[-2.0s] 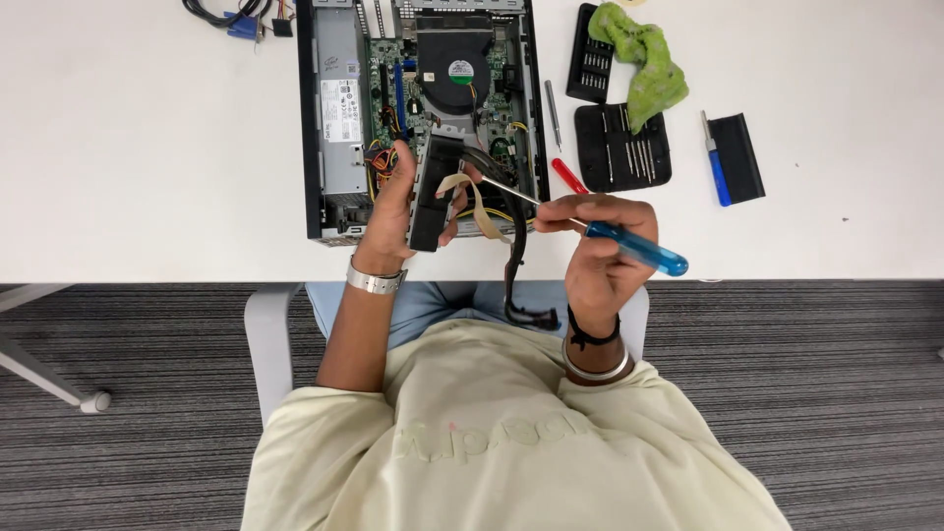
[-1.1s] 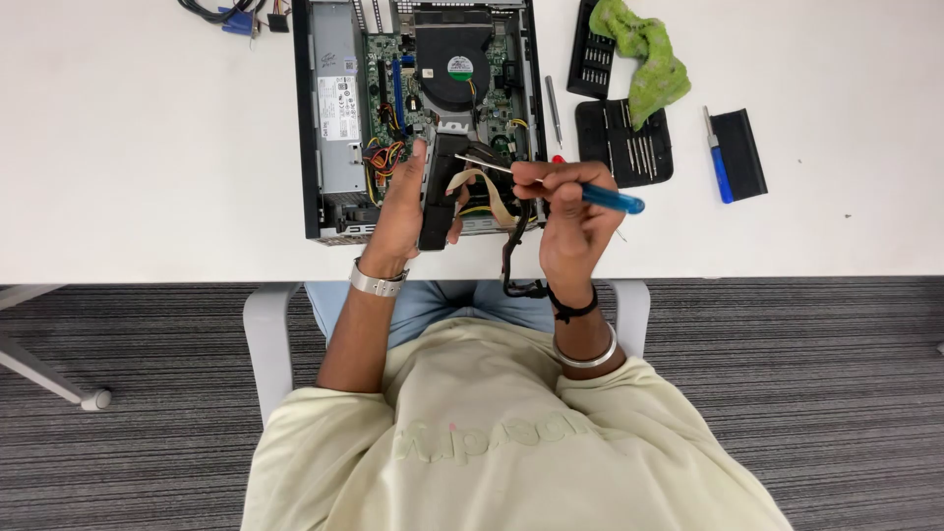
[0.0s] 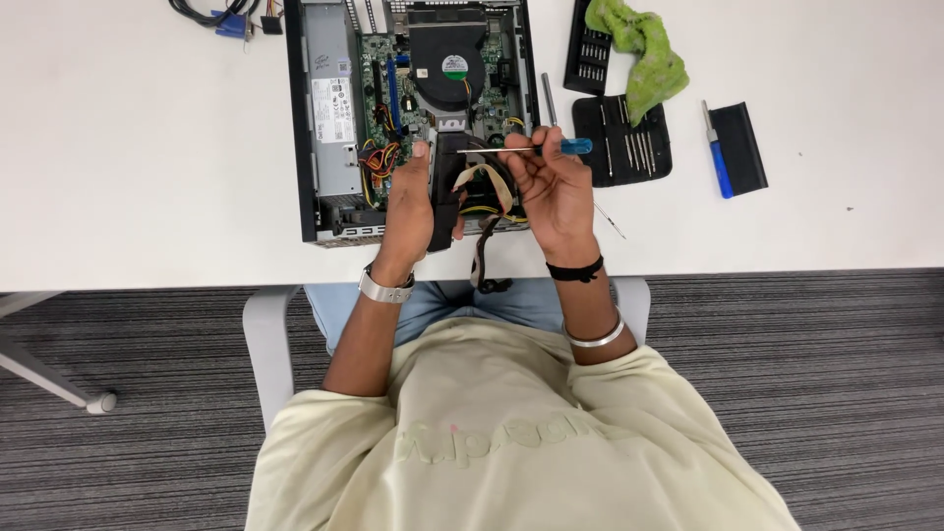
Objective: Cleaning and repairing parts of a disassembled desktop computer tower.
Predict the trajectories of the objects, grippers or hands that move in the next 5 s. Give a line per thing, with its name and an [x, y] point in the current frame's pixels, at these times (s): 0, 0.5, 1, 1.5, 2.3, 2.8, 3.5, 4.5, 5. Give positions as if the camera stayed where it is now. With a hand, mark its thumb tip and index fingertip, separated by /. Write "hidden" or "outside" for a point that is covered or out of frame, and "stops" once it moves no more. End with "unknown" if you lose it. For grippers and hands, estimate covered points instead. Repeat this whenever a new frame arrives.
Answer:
black and silver front port panel with cables: [445, 189] [448, 186] [445, 183] [435, 171] [432, 170] [435, 167] [430, 157] [429, 155] [437, 159]
screwdriver with translucent blue handle: [537, 148] [560, 152] [541, 141] [580, 175] [536, 179] [521, 172] [527, 168] [572, 194] [486, 218]
left hand: [415, 143]/[462, 178] [421, 140]/[468, 168] [420, 137]/[471, 169] [407, 127]/[459, 150] [410, 131]/[456, 149] [403, 126]/[454, 144] [403, 116]/[450, 131] [399, 113]/[452, 138] [416, 115]/[456, 136]
right hand: [556, 132]/[540, 141] [576, 140]/[551, 146] [566, 125]/[546, 136] [600, 166]/[574, 162] [551, 168]/[530, 174] [536, 155]/[521, 161] [550, 157]/[529, 163] [593, 177]/[560, 179] [471, 213]/[429, 191]

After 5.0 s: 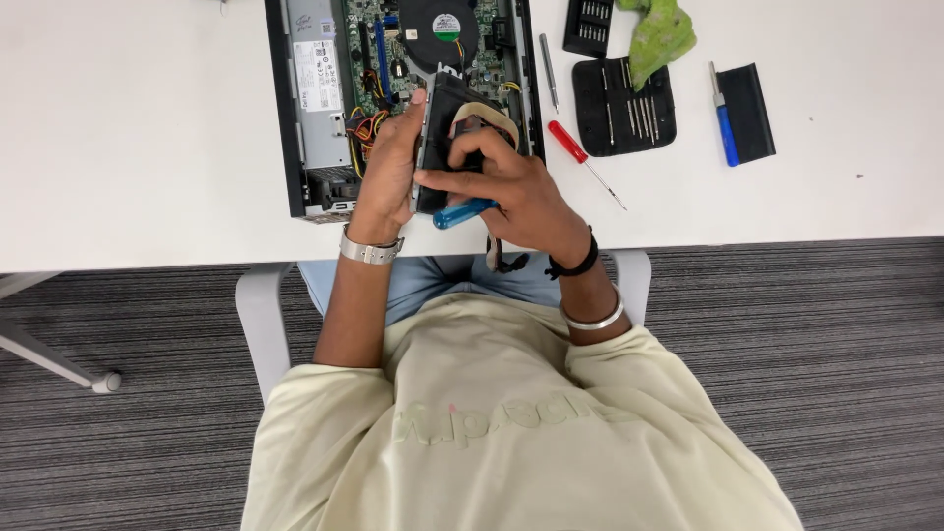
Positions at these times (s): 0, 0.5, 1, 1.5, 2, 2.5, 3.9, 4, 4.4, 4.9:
black and silver front port panel with cables: [437, 140] [466, 129] [478, 138] [498, 155] [479, 150] [474, 163] [455, 179] [453, 186] [422, 178] [449, 208]
screwdriver with translucent blue handle: [487, 202] [526, 172] [520, 203] [510, 225] [498, 224] [491, 235] [512, 223] [508, 230] [618, 226] [557, 183]
left hand: [414, 93]/[455, 116] [444, 126]/[466, 146] [485, 202]/[452, 142] [454, 200]/[451, 169] [438, 194]/[432, 169] [430, 194]/[426, 167] [399, 193]/[416, 131] [422, 223]/[419, 148] [376, 180]/[397, 135] [409, 203]/[433, 154]
right hand: [471, 196]/[428, 174] [490, 155]/[491, 137] [485, 164]/[500, 137] [495, 175]/[510, 174] [472, 187]/[492, 173] [468, 181]/[490, 169] [471, 200]/[490, 151] [484, 198]/[494, 157] [632, 235]/[542, 197] [551, 206]/[530, 176]

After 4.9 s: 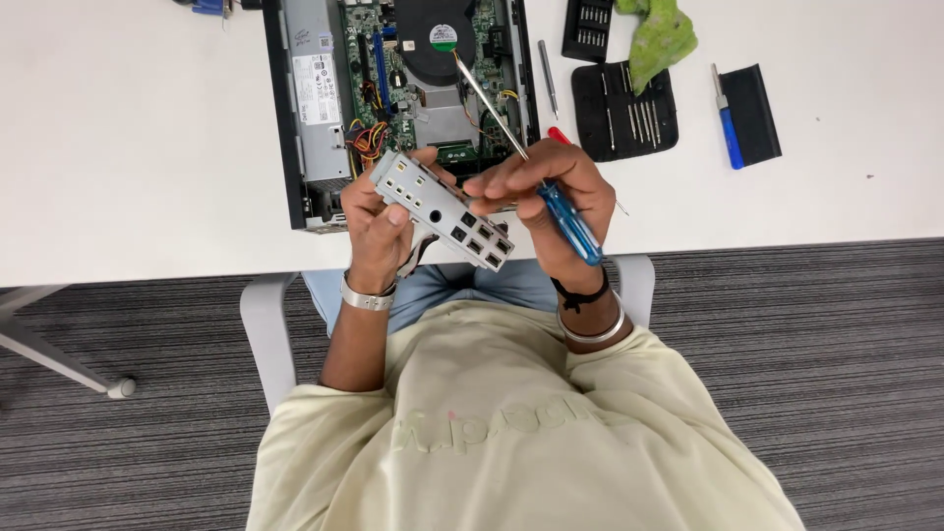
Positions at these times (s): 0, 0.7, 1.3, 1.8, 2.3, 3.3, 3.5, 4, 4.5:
black and silver front port panel with cables: [441, 211] [458, 222] [458, 222] [460, 222] [462, 224] [401, 138] [415, 114] [454, 74] [440, 94]
screwdriver with translucent blue handle: [541, 183] [568, 196] [566, 198] [567, 190] [565, 181] [487, 176] [513, 154] [619, 101] [532, 76]
left hand: [400, 207]/[425, 158] [422, 217]/[445, 170] [427, 218]/[450, 171] [431, 219]/[450, 173] [434, 221]/[447, 188] [339, 104]/[395, 67] [337, 100]/[380, 91] [382, 88]/[409, 90] [432, 75]/[444, 94]
right hand: [535, 206]/[517, 177] [548, 196]/[524, 192] [547, 218]/[527, 187] [542, 205]/[526, 180] [533, 190]/[516, 178] [496, 193]/[481, 178] [507, 201]/[487, 158] [548, 75]/[554, 86] [482, 67]/[487, 82]

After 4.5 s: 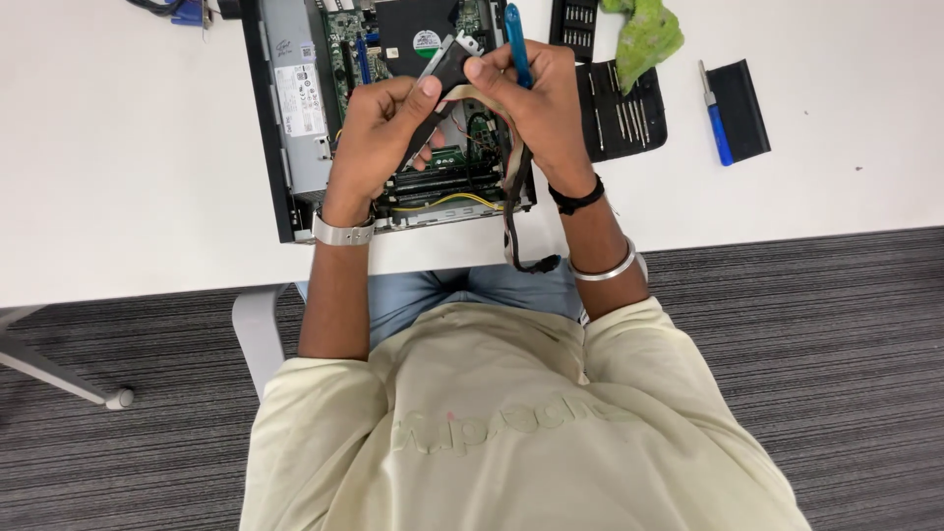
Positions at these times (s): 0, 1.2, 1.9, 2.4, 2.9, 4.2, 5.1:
black and silver front port panel with cables: [432, 96] [418, 136] [421, 126] [404, 118] [400, 115] [408, 117] [410, 120]
screwdriver with translucent blue handle: [524, 77] [522, 85] [567, 126] [632, 28] [545, 72] stops
red-handled flathead screwdriver: [555, 146] [555, 146] [555, 146] [555, 146] [555, 146] [538, 92] [534, 105]
left hand: [423, 77]/[436, 95] [405, 90]/[444, 148] [409, 101]/[442, 127] [394, 81]/[427, 114] [389, 71]/[421, 107] [391, 83]/[434, 94] [388, 84]/[434, 105]
right hand: [474, 67]/[479, 83] [492, 74]/[479, 92] [573, 136]/[580, 117] [607, 22]/[610, 45] [595, 93]/[590, 92] [553, 96]/[583, 81] [554, 103]/[572, 106]

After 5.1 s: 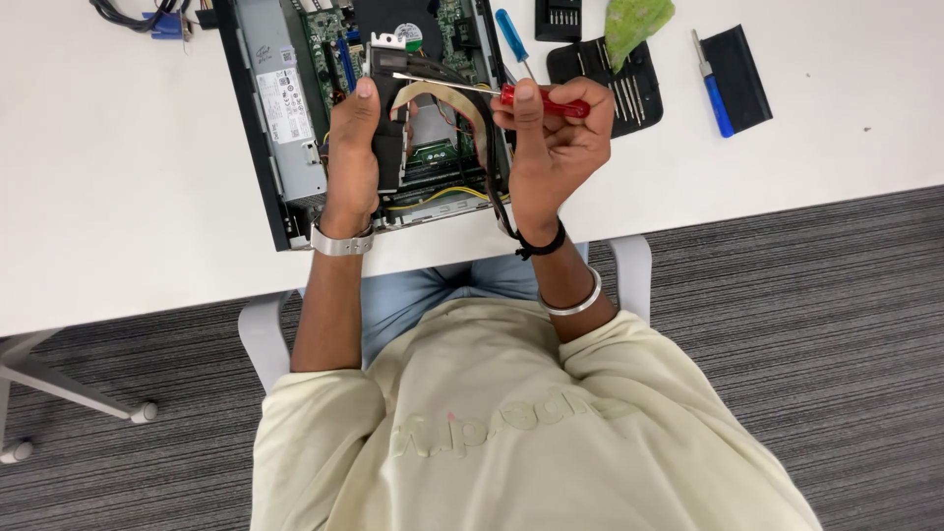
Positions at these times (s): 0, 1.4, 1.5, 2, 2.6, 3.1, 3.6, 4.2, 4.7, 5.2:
red-handled flathead screwdriver: [501, 93] [503, 84] [499, 87] [497, 87] [493, 149] [486, 141] [486, 127] [481, 171] [463, 191] [456, 182]
right hand: [529, 89]/[550, 91] [519, 77]/[523, 69] [519, 78]/[518, 76] [517, 77]/[512, 80] [505, 143]/[522, 136] [497, 139]/[508, 135] [506, 112]/[500, 117] [494, 163]/[506, 160] [466, 191]/[484, 188] [453, 185]/[464, 173]

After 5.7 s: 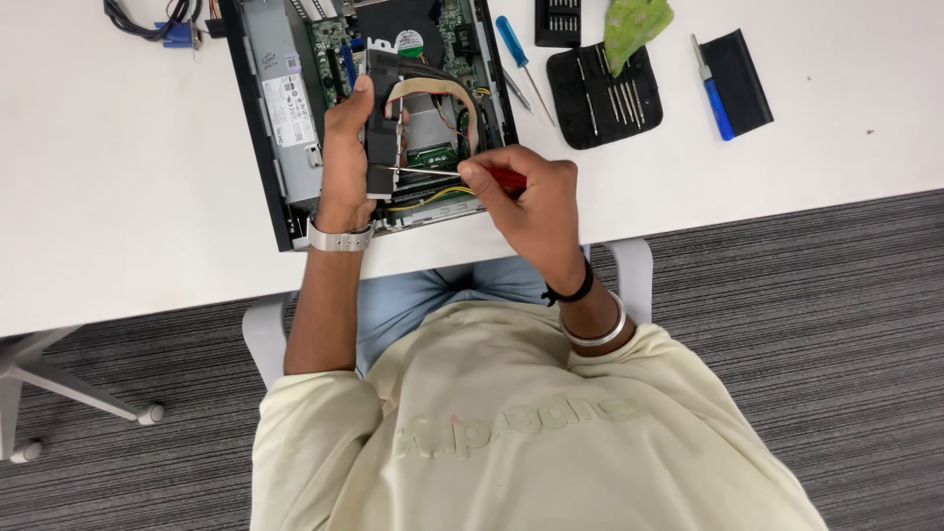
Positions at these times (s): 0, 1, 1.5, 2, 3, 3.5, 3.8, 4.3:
black and silver front port panel with cables: [382, 122] [390, 120] [393, 123] [399, 121] [410, 114] [433, 123] [422, 118] [409, 121]
red-handled flathead screwdriver: [465, 174] [487, 152] [489, 137] [463, 168] [465, 84] [465, 79] [478, 87] [437, 205]
left hand: [359, 75]/[399, 102] [369, 77]/[410, 101] [364, 78]/[410, 108] [375, 80]/[419, 104] [375, 79]/[423, 90] [420, 109]/[439, 113] [407, 104]/[437, 100] [384, 124]/[432, 112]
right hand: [464, 169]/[469, 165] [489, 154]/[495, 142] [502, 127]/[496, 141] [463, 179]/[473, 174] [487, 114]/[470, 100] [451, 91]/[452, 110] [457, 94]/[449, 88] [428, 168]/[431, 144]

